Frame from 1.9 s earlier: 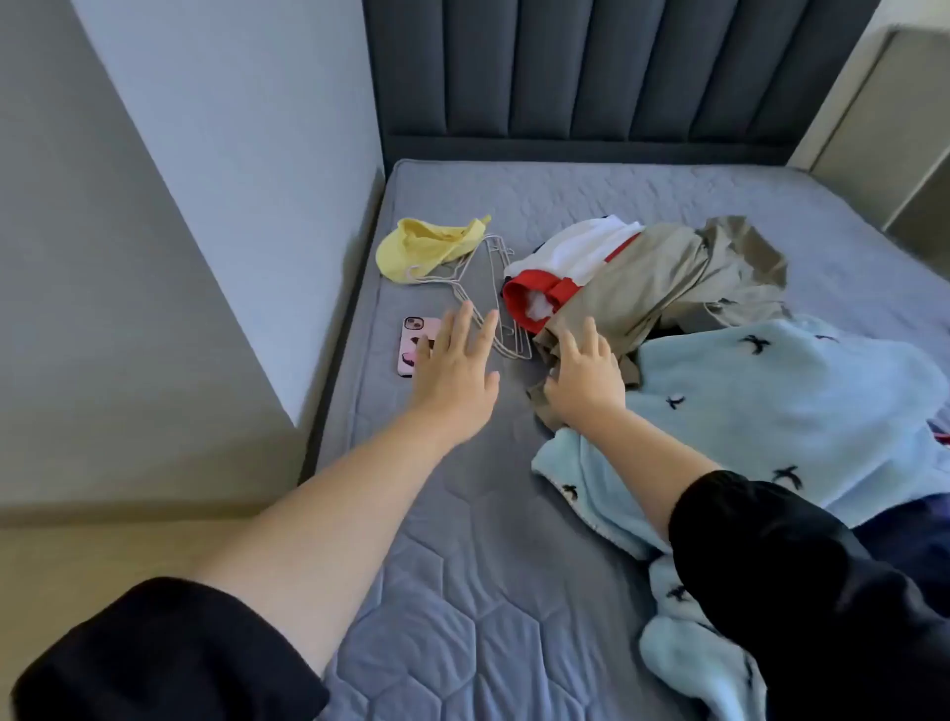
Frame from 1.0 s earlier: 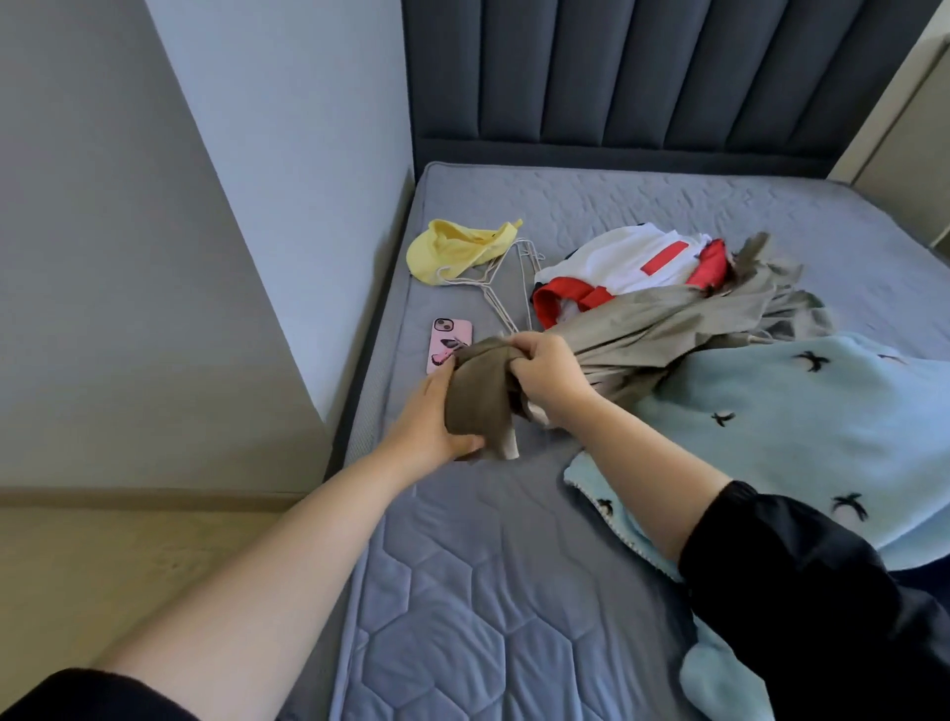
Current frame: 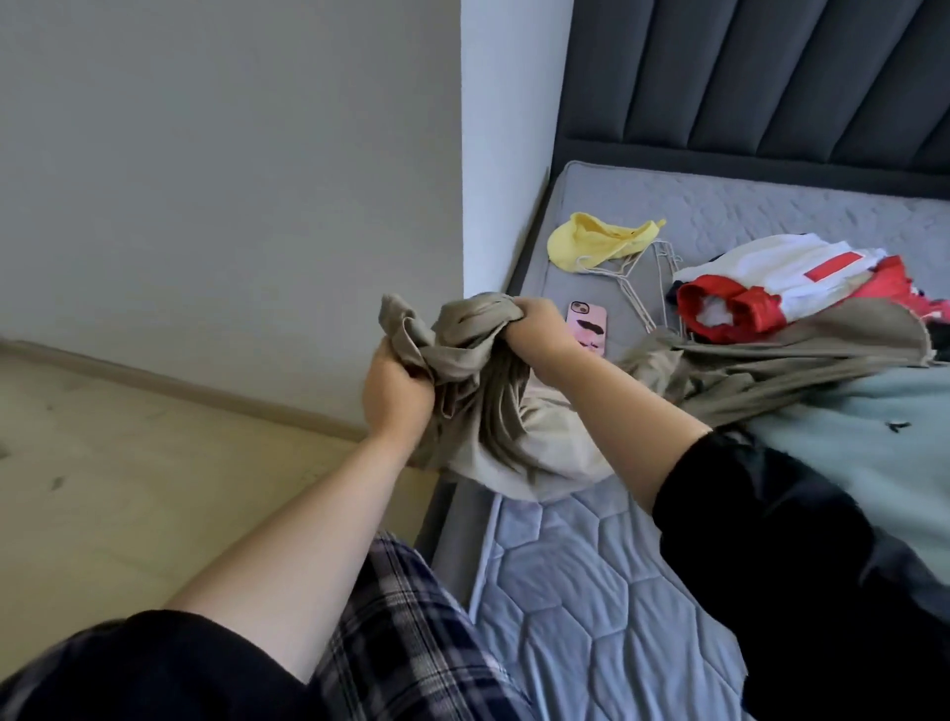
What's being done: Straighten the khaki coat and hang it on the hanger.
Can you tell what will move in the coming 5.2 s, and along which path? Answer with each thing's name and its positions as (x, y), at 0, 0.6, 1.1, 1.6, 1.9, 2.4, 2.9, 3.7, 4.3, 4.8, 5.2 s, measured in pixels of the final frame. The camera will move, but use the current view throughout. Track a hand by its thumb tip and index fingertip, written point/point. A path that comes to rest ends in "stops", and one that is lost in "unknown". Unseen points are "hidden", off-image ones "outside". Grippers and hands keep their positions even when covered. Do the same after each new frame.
khaki coat: (527, 424) (619, 420) (618, 427) (621, 441) (600, 451) (583, 450) (562, 440) (585, 466) (474, 403) (204, 298) (34, 336)
left hand: (420, 350)/(418, 344) (525, 496)/(512, 435) (520, 471)/(516, 461) (522, 498)/(512, 445) (531, 508)/(518, 449) (536, 511)/(523, 460) (539, 528)/(527, 468) (543, 517)/(541, 502) (446, 333)/(473, 356) (139, 243)/(133, 240) outside/(16, 166)
right hand: (511, 329)/(490, 328) (582, 499)/(574, 450) (534, 458)/(535, 465) (560, 505)/(580, 502) (635, 431)/(640, 438) (598, 407)/(662, 442) (584, 423)/(585, 407) (605, 429)/(654, 460) (500, 368)/(494, 347) (228, 176)/(220, 159) (113, 157)/(58, 125)

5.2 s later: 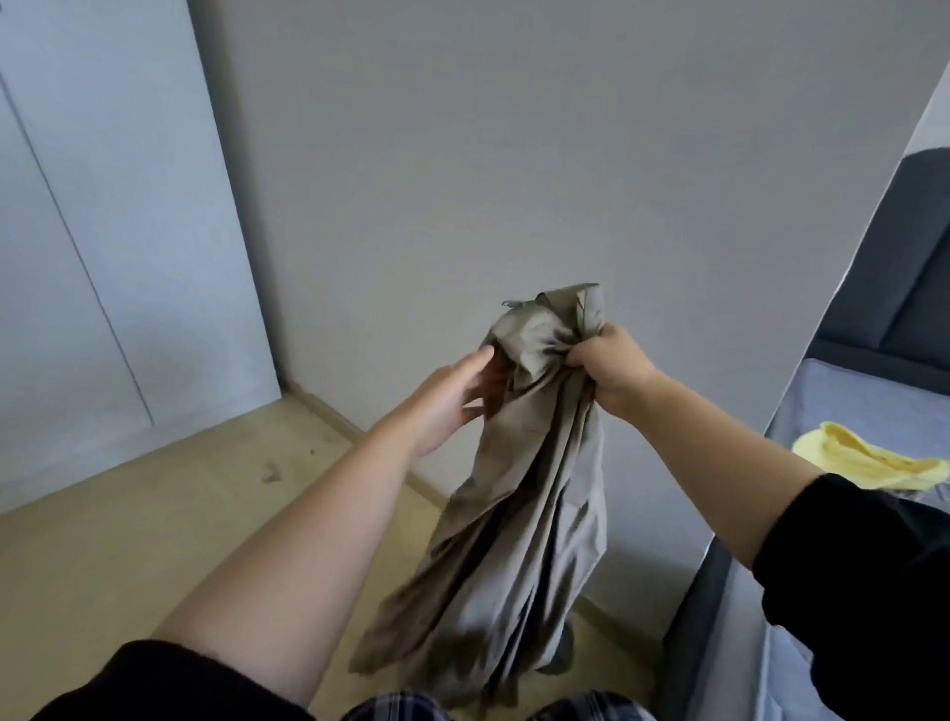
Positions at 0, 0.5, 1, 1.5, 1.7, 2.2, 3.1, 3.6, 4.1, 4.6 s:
khaki coat: (527, 491) (506, 485) (523, 513) (577, 498) (571, 498) (584, 499) (537, 495) (554, 508) (634, 527) (620, 543)
left hand: (500, 353)/(515, 364) (441, 334)/(454, 322) (489, 387)/(454, 357) (478, 424)/(479, 419) (451, 427)/(452, 423) (526, 425)/(536, 428) (574, 296)/(601, 286) (567, 328)/(554, 341) (590, 407)/(596, 407) (631, 424)/(638, 424)
right hand: (571, 369)/(546, 344) (603, 318)/(591, 323) (602, 293)/(588, 284) (636, 293)/(625, 281) (657, 301)/(640, 288) (648, 293)/(624, 282) (592, 389)/(607, 392) (669, 341)/(670, 352) (665, 325)/(665, 337) (678, 347)/(678, 354)

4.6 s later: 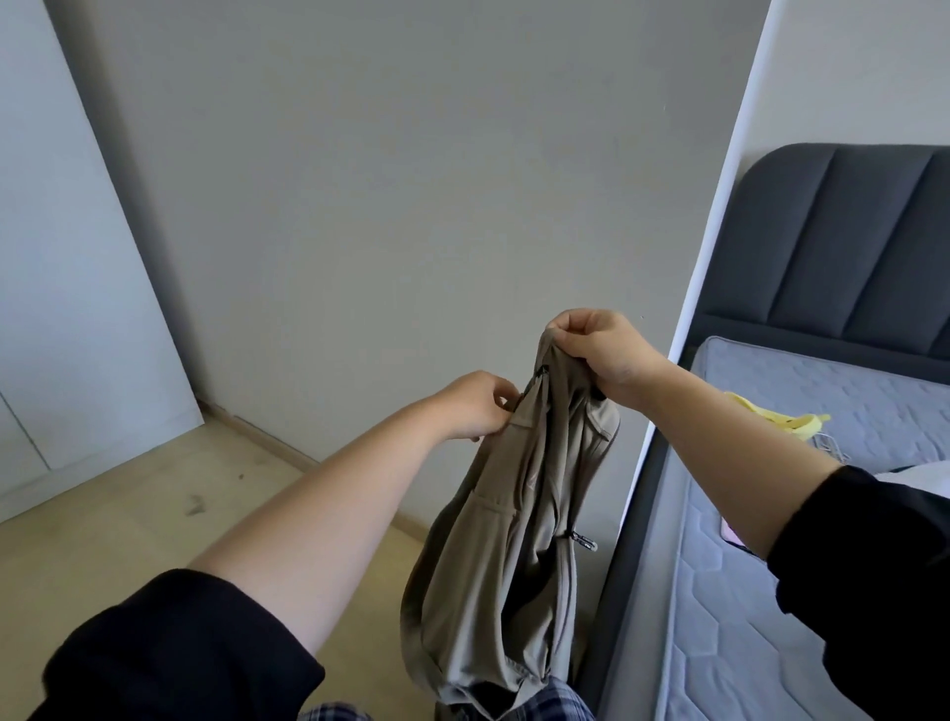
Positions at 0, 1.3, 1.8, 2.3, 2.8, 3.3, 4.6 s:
khaki coat: (512, 528) (517, 526) (495, 520) (491, 521) (498, 516) (504, 480) outside
left hand: (520, 414)/(527, 413) (509, 433)/(510, 431) (423, 358)/(430, 350) (387, 349)/(402, 363) (394, 375)/(404, 365) (399, 290)/(406, 287) outside
right hand: (551, 338)/(547, 344) (546, 321)/(548, 327) (609, 313)/(599, 300) (632, 349)/(613, 355) (617, 352)/(600, 348) (635, 286)/(636, 289) outside

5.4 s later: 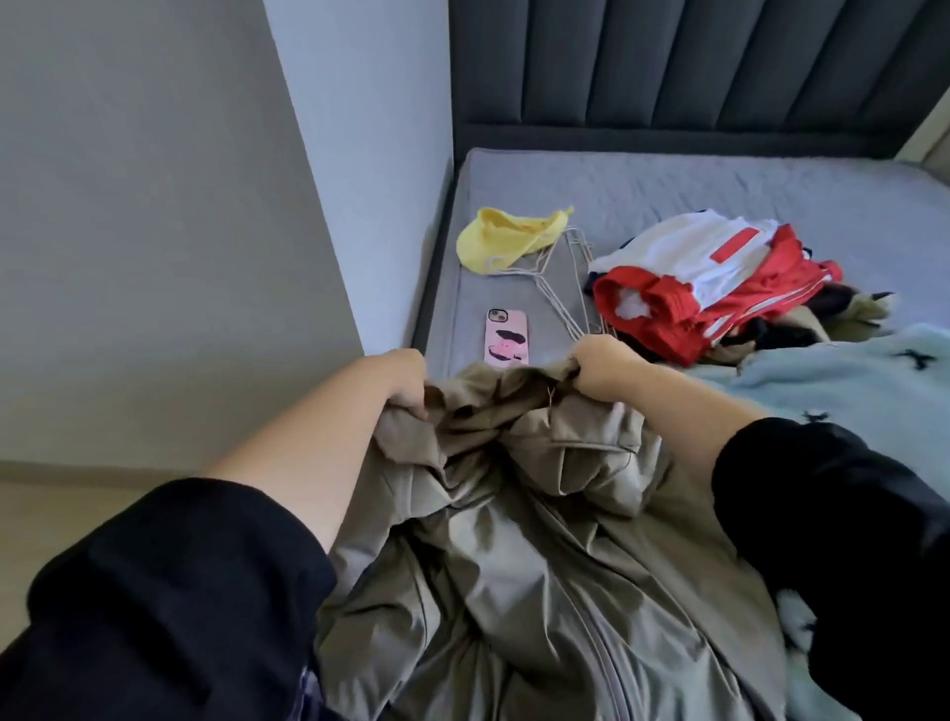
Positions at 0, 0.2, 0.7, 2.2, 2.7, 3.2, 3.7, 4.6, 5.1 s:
khaki coat: (534, 557) (526, 527) (513, 434) (507, 515) (500, 497) (498, 495) (490, 525) (506, 529) (512, 512)
left hand: (425, 411)/(409, 401) (400, 365)/(406, 360) (451, 310)/(428, 251) (291, 664)/(308, 688) (386, 614)/(367, 634) (356, 608)/(361, 632) (297, 695)/(298, 674) outside/(467, 708) (353, 664)/(370, 647)
right hand: (571, 381)/(584, 385) (603, 353)/(595, 344) (523, 277)/(547, 222) (435, 572)/(444, 519) (436, 595)/(453, 541) (426, 589)/(448, 533) outside/(406, 649) outside/(563, 666) (638, 653)/(650, 610)

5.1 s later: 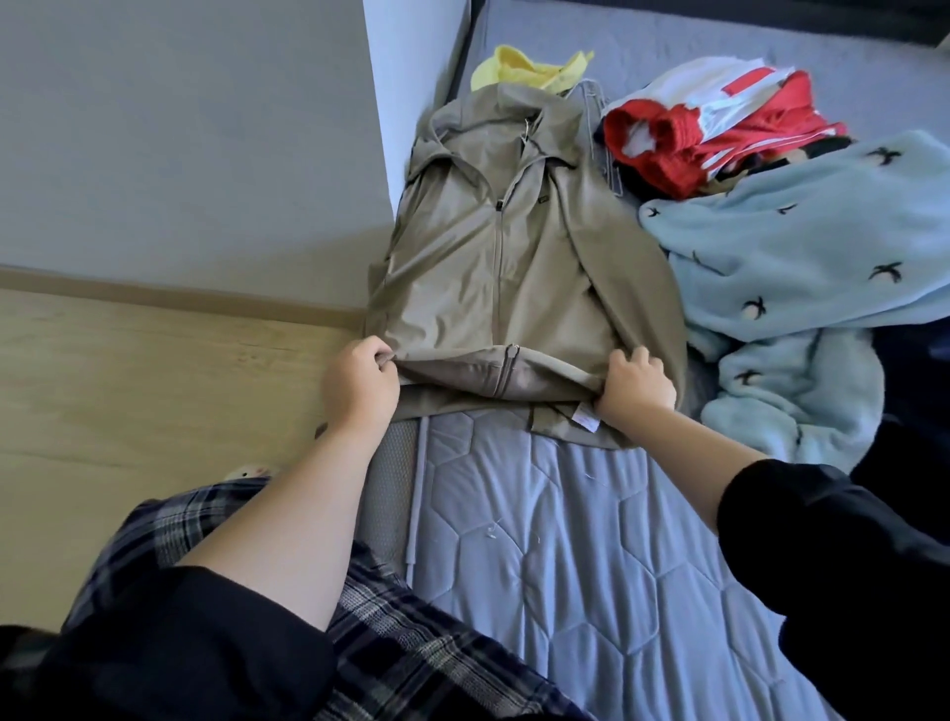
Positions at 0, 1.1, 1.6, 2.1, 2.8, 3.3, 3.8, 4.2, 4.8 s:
khaki coat: (512, 268) (506, 284) (506, 291) (505, 291) (512, 294) (515, 287) (516, 288) (513, 304) (502, 299)
left hand: (375, 363)/(389, 357) (296, 350)/(301, 376) (403, 451)/(415, 367) (504, 450)/(504, 416) (485, 470)/(491, 407) (445, 414)/(466, 404) (453, 431)/(485, 377) (531, 488)/(546, 431) (444, 476)/(474, 401)
right hand: (603, 397)/(618, 370) (638, 341)/(626, 344) (600, 390)/(601, 397) (602, 427)/(604, 410) (662, 431)/(658, 394) (625, 426)/(600, 404) (666, 409)/(669, 407) (709, 307)/(710, 298) (523, 491)/(513, 404)

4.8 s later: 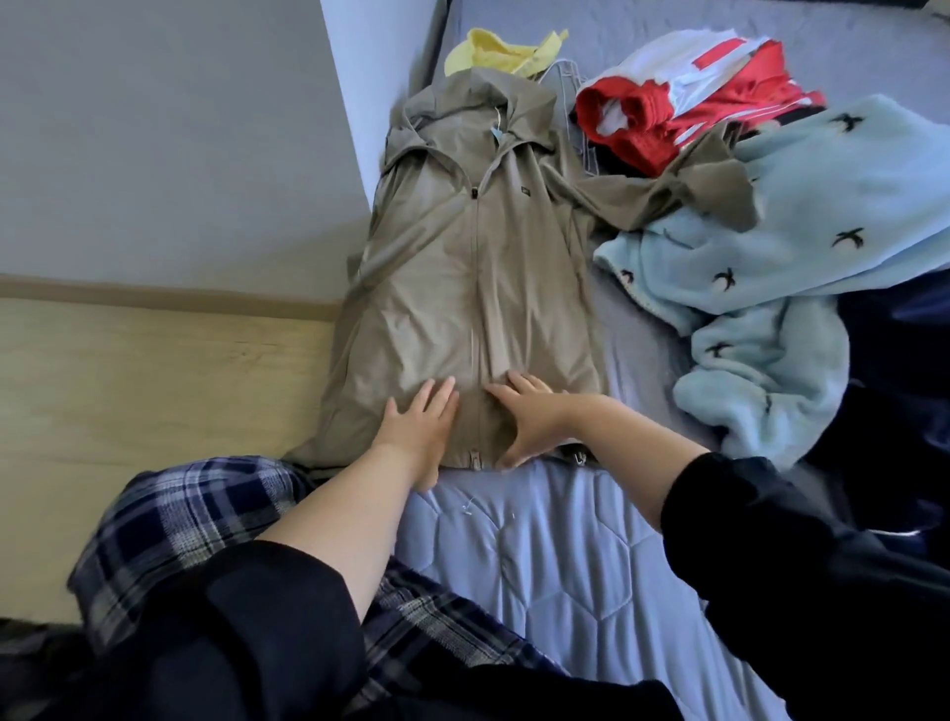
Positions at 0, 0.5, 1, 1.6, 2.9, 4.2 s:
khaki coat: (475, 282) (473, 301) (479, 308) (484, 305) (488, 266) (485, 260)
left hand: (425, 458)/(452, 385) (426, 473)/(432, 468) (425, 396)/(422, 359) (453, 342)/(448, 308) (495, 257)/(485, 224) (492, 250)/(483, 225)
right hand: (500, 469)/(490, 386) (557, 481)/(578, 481) (553, 344)/(576, 314) (522, 320)/(549, 298) (554, 170)/(577, 174) (567, 159)/(575, 164)

